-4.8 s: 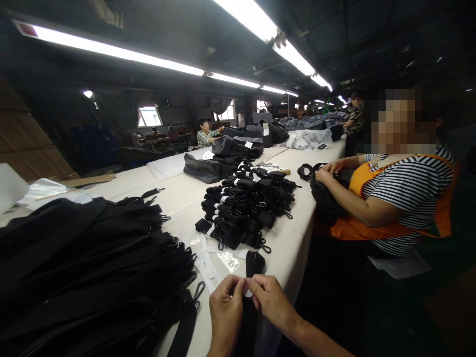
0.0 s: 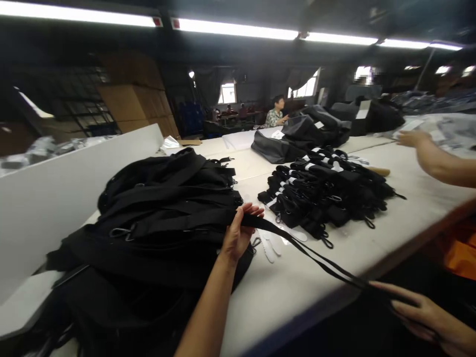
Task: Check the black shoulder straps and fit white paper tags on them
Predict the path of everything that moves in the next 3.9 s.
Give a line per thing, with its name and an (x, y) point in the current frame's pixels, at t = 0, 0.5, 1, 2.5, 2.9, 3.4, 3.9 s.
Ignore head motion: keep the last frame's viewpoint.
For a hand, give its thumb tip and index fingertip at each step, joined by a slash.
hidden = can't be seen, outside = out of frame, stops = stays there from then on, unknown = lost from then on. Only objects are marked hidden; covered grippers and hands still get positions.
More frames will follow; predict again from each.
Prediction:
black shoulder strap: (286, 238) (281, 262) (291, 261) (423, 299) (418, 319) (441, 318) (475, 321)
left hand: (241, 208)/(250, 205) (231, 202)/(241, 197) (250, 206)/(248, 198) (448, 316)/(432, 295) (373, 319)/(367, 317) (380, 320)/(375, 316) (412, 333)/(402, 338)

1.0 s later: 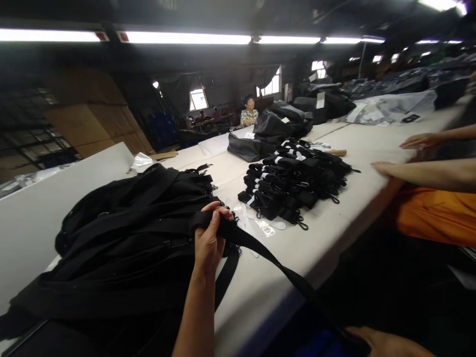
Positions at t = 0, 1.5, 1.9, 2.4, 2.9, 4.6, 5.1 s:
black shoulder strap: (264, 253) (369, 257) (368, 274) (379, 269) (396, 264) (337, 272) (374, 269)
left hand: (219, 210)/(218, 203) (384, 266)/(375, 252) (340, 284)/(337, 284) (343, 284)/(341, 282) (364, 287)/(360, 294) unknown

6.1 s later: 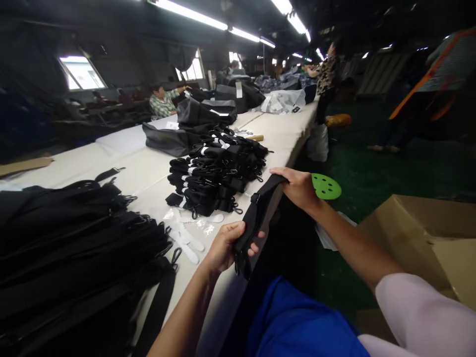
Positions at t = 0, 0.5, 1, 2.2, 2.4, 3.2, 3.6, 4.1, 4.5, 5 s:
black shoulder strap: (255, 220) (255, 220) (241, 231) (260, 234) (261, 246) (218, 255) (215, 255) (201, 239) (124, 239) (158, 236)
left hand: (248, 223)/(255, 232) (259, 234)/(261, 222) (245, 222)/(239, 205) (249, 221)/(270, 225) (246, 229)/(278, 252) (227, 253)/(227, 241) (222, 252)/(229, 250) (205, 243)/(206, 238) (129, 244)/(142, 240) (160, 242)/(157, 229)
right hand: (282, 177)/(270, 171) (264, 184)/(256, 176) (243, 244)/(237, 234) (252, 217)/(252, 219) (254, 227)/(252, 231) (206, 244)/(207, 247) (208, 226)/(209, 236) (194, 217)/(197, 224) (182, 229)/(190, 225) (179, 229)/(184, 229)

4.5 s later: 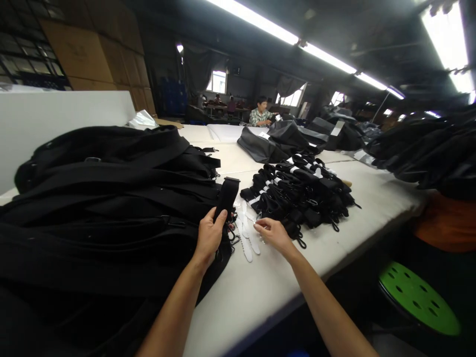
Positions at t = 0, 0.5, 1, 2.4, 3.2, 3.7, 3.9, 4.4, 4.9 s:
black shoulder strap: (225, 203) (241, 217) (251, 228) (267, 261) (264, 269) (268, 272) (268, 275) (273, 261) (277, 259)
white paper tag: (251, 224) (249, 228) (255, 238) (268, 257) (264, 253) (267, 253) (267, 257) (266, 258) (273, 256)
left hand: (229, 210)/(231, 212) (243, 223)/(239, 211) (255, 232)/(252, 236) (270, 266)/(274, 271) (260, 250)/(262, 253) (263, 254)/(265, 257) (262, 258)/(266, 262) (261, 253)/(262, 260) (269, 254)/(266, 264)
right hand: (254, 224)/(257, 224) (248, 221)/(249, 224) (248, 232)/(250, 237) (269, 260)/(268, 265) (265, 253)/(264, 257) (269, 252)/(267, 257) (269, 255)/(268, 261) (268, 257)/(266, 263) (275, 253)/(269, 257)

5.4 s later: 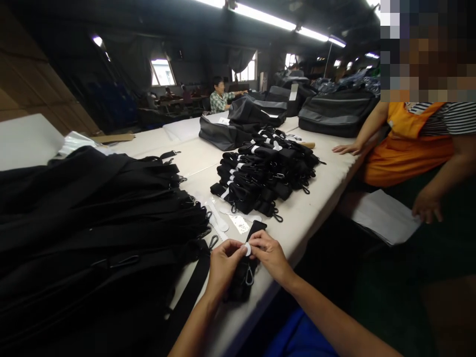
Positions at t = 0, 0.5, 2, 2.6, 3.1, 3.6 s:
black shoulder strap: (246, 263) (246, 260) (246, 245) (279, 207) (250, 163) hidden
white paper tag: (247, 249) (245, 244) (239, 243) (270, 191) (244, 162) hidden
left hand: (246, 245)/(245, 248) (242, 244)/(242, 247) (238, 240)/(234, 248) (224, 232)/(222, 237) (215, 228)/(216, 238) (220, 237)/(218, 239)
right hand: (245, 245)/(243, 248) (243, 244)/(250, 256) (245, 242)/(239, 243) (270, 188)/(266, 184) (241, 163)/(241, 158) (179, 206)/(173, 199)

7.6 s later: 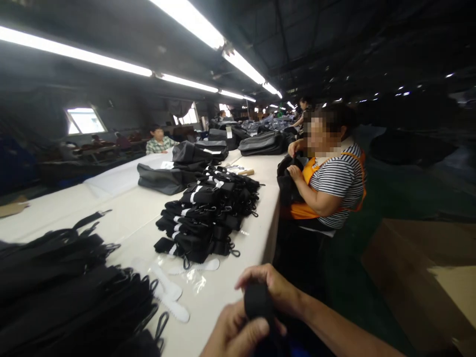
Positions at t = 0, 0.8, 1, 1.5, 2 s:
black shoulder strap: (260, 309) (218, 291) (213, 297) (223, 267) (218, 297)
right hand: (242, 297)/(236, 292) (223, 298)/(210, 314) (227, 284)/(207, 315) (228, 296)/(217, 292) (221, 325)/(208, 332)

